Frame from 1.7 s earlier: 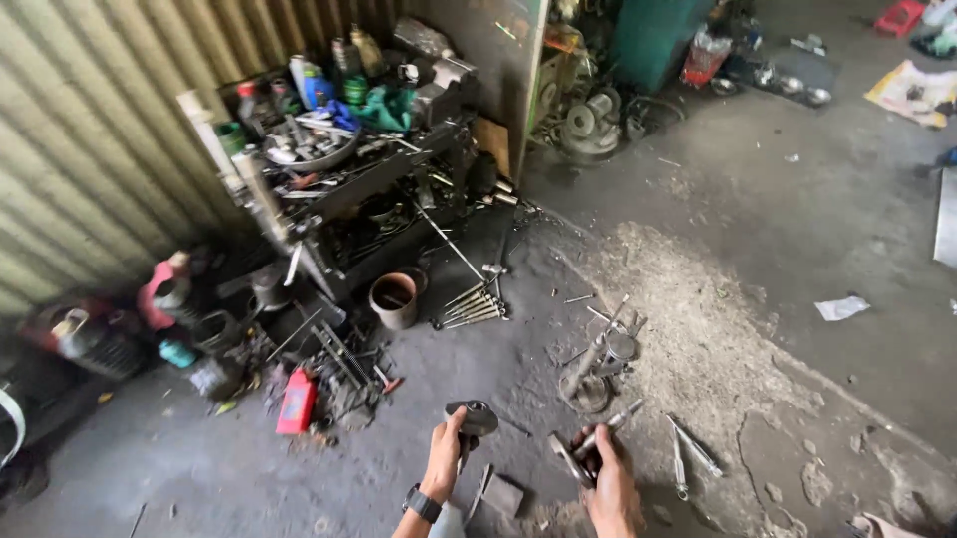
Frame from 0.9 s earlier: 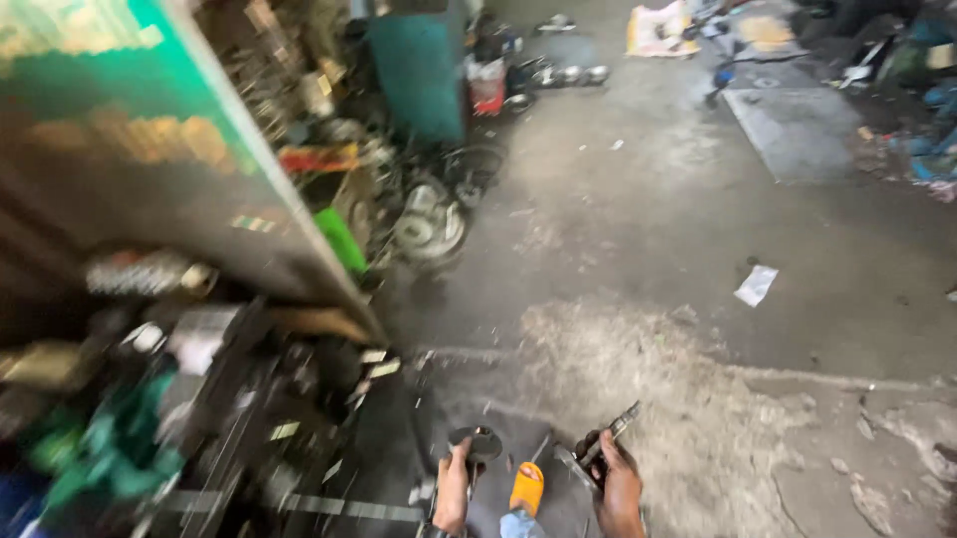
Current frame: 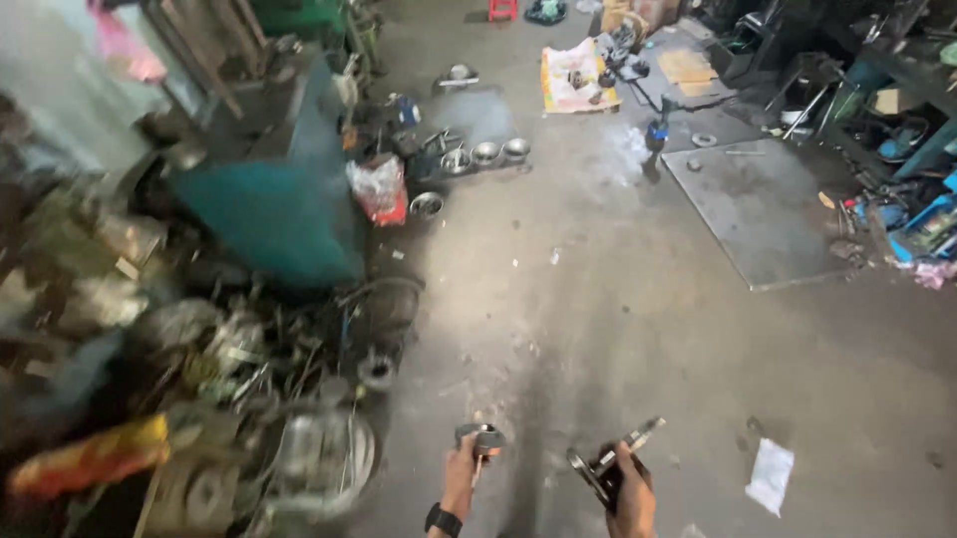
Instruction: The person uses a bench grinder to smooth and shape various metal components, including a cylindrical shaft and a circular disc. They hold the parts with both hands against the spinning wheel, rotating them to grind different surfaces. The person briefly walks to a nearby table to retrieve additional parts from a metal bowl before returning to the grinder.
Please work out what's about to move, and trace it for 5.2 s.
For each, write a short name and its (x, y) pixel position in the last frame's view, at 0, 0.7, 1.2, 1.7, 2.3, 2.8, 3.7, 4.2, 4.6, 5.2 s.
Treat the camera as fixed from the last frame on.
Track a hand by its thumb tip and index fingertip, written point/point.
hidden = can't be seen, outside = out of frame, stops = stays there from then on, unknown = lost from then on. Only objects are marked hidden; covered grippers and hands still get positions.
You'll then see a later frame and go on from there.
dark steel crankshaft half disc: (480, 439) (552, 224) (551, 123) (531, 82) (504, 132) (485, 164) (489, 156) (489, 156) hidden hidden
steel crankshaft half with long shaft: (603, 466) (669, 219) (632, 106) (577, 72) (523, 114) (490, 156) (491, 149) (491, 149) (491, 149) hidden
steel crankshaft half with splined shaft: hidden hidden hidden (458, 157) (458, 157) (458, 157) (461, 160) (457, 167) (480, 115) (583, 106)
round steel crankshaft half with hole: hidden hidden hidden (460, 154) (460, 154) (460, 154) (462, 159) (461, 153) (484, 98) (540, 125)
left hand: (473, 432)/(485, 454) (546, 221)/(554, 232) (542, 123)/(550, 130) (525, 83)/(532, 90) (506, 128)/(509, 137) (490, 165)/(489, 167) (463, 170)/(459, 172) (452, 183)/(451, 184) (476, 137)/(475, 138) (590, 134)/(581, 137)
right hand: (623, 446)/(611, 448) (683, 203)/(673, 209) (642, 93)/(632, 102) (578, 65)/(574, 69) (525, 109)/(526, 115) (489, 157)/(491, 159) (469, 163)/(462, 162) (463, 155)/(466, 161) (481, 99)/(477, 102) (550, 131)/(528, 133)

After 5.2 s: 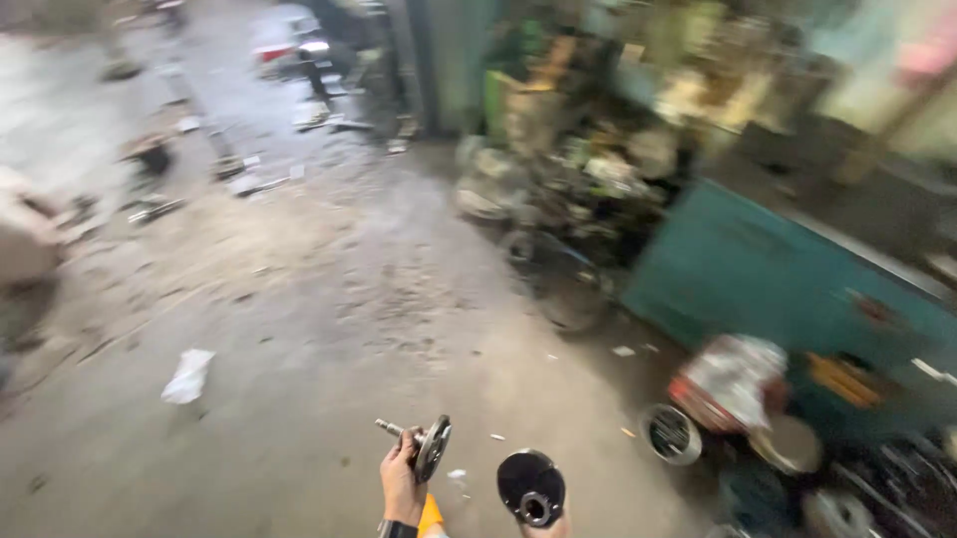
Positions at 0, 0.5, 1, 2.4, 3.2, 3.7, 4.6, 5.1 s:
steel crankshaft half with splined shaft: (425, 445) (267, 327) (266, 160) outside outside outside outside outside
round steel crankshaft half with hole: (531, 486) (376, 323) (349, 184) (240, 15) outside outside outside outside
left hand: (402, 435)/(419, 432) (256, 333)/(274, 329) (262, 178)/(274, 179) (169, 6)/(179, 9) (95, 5)/(100, 8) unknown
right hand: (518, 508)/(546, 475) (377, 339)/(380, 329) (342, 204)/(352, 188) (252, 28)/(247, 17) outside outside outside outside/(29, 0)

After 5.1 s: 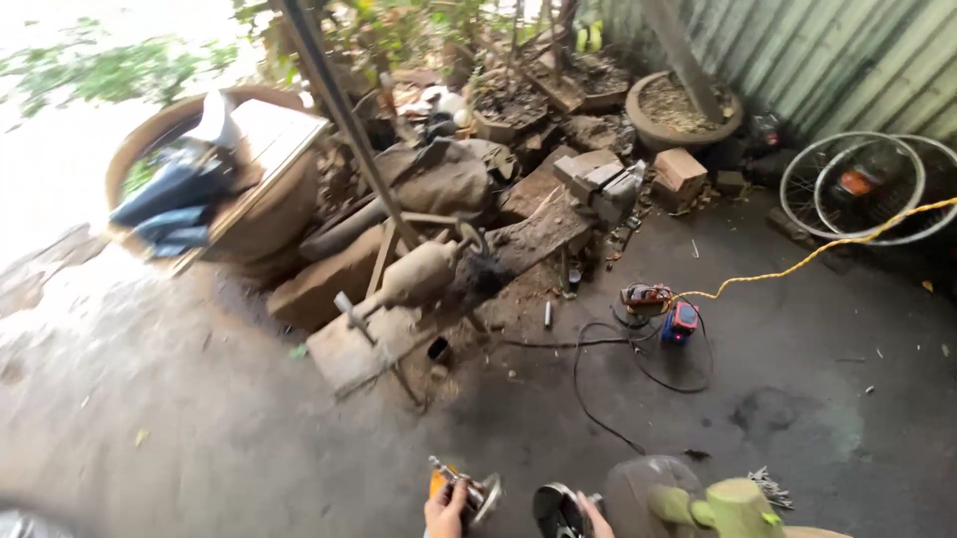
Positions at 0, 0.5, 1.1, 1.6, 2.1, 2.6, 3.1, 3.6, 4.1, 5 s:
steel crankshaft half with splined shaft: (473, 495) (507, 404) (506, 411) (524, 465) (524, 413) (517, 271) (514, 277) (518, 261) (511, 274) (513, 283)
round steel crankshaft half with hole: (561, 511) (541, 421) (534, 405) stops
left hand: (463, 479)/(472, 479) (503, 397)/(503, 395) (502, 403)/(503, 405) (530, 462)/(531, 467) (518, 399)/(518, 406) (505, 277)/(505, 275) (498, 288)/(500, 274) (505, 272)/(504, 272) (493, 282)/(498, 264) (502, 293)/(511, 273)
right hand: (584, 493)/(562, 494) (546, 413)/(547, 420) (536, 433)/(542, 432) unknown

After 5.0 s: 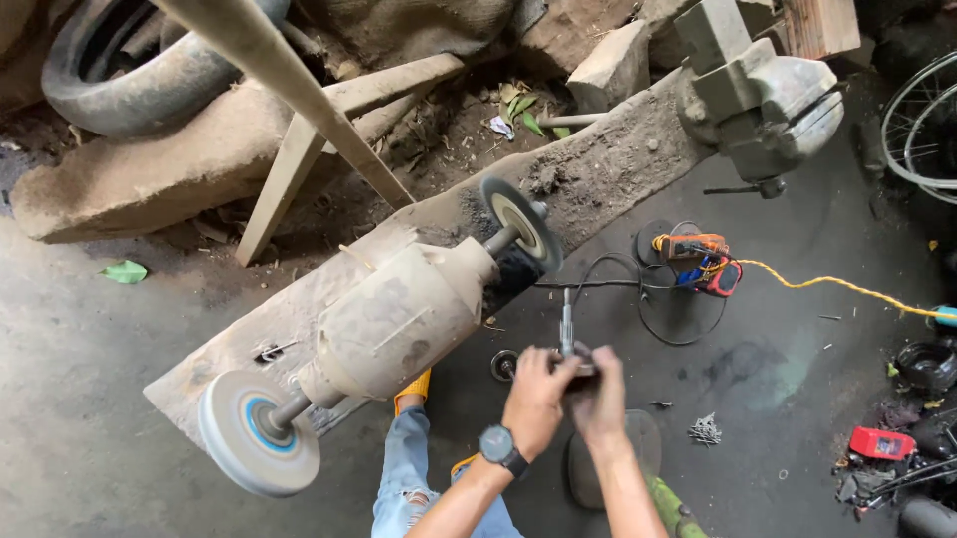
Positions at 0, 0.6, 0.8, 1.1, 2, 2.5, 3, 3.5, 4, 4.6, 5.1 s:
steel crankshaft half with splined shaft: (568, 356) (573, 324) (571, 353) (575, 313) (582, 347) (580, 376) outside outside outside outside (612, 414)
left hand: (552, 391)/(578, 358) (539, 334)/(547, 316) (534, 367)/(552, 346) (545, 334)/(534, 308) (557, 367)/(559, 330) (538, 391)/(539, 376) outside/(661, 529) outside outside (736, 531)/(700, 514) (569, 427)/(586, 407)
right hand: (610, 350)/(578, 346) (599, 317)/(577, 318) (603, 341)/(575, 345) (605, 298)/(576, 298) (612, 334)/(589, 335) (613, 354)/(579, 350) outside/(722, 496) outside outside (723, 506)/(654, 503) (650, 402)/(600, 396)

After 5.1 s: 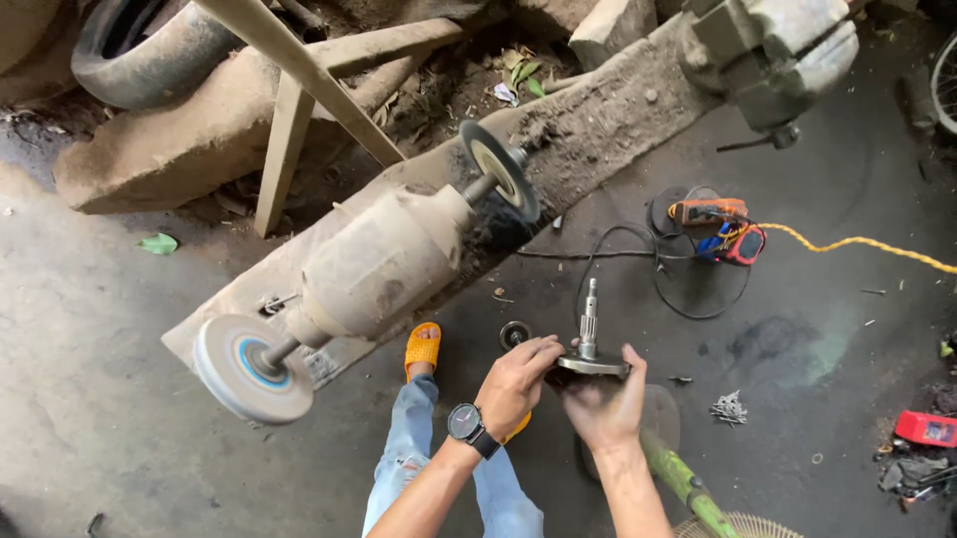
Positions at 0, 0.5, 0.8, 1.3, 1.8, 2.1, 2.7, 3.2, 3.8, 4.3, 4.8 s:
steel crankshaft half with splined shaft: (588, 357) (553, 233) (561, 273) (558, 295) (551, 280) (555, 316) (544, 330) (545, 402) (518, 273) stops
left hand: (544, 370)/(560, 349) (525, 252)/(527, 249) (524, 290)/(533, 267) (535, 316)/(528, 278) (517, 294)/(523, 271) (533, 338)/(553, 306) (507, 333)/(506, 314) (530, 441)/(547, 418) (537, 292)/(503, 257) (510, 263)/(538, 267) (553, 290)/(490, 246)
right hand: (629, 347)/(578, 342) (582, 216)/(558, 220) (590, 264)/(576, 266) (595, 285)/(572, 288) (582, 268)/(550, 267) (592, 309)/(570, 308) (582, 317)/(557, 315) (566, 386)/(553, 375) (546, 253)/(530, 249) (545, 247)/(540, 253) (552, 244)/(537, 247)

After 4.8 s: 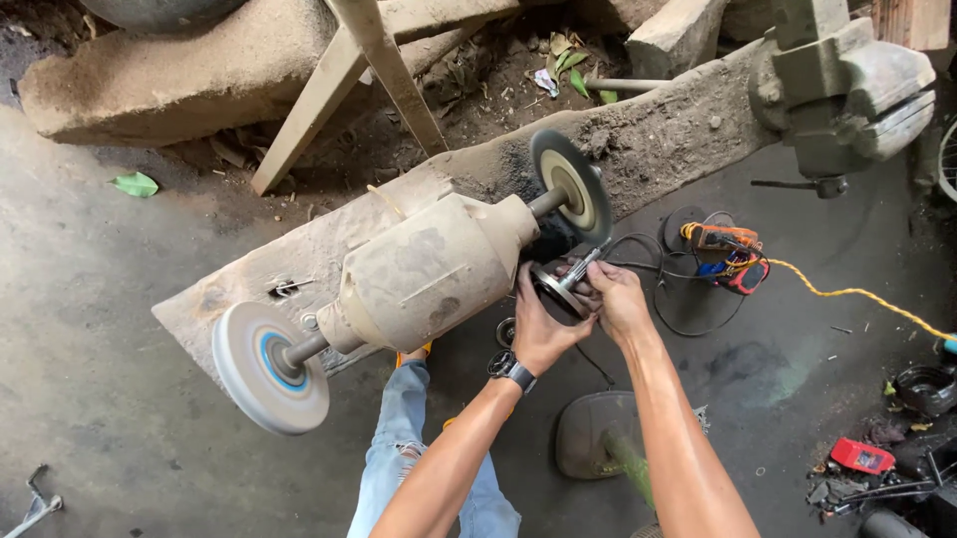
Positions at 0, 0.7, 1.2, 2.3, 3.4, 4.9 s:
steel crankshaft half with splined shaft: (562, 288) outside outside outside (560, 297) (568, 297)
left hand: (595, 316)/(533, 258) outside outside unknown
right hand: (592, 263)/(573, 262) (583, 536)/(559, 494) outside outside (588, 271)/(573, 269) (580, 263)/(575, 272)

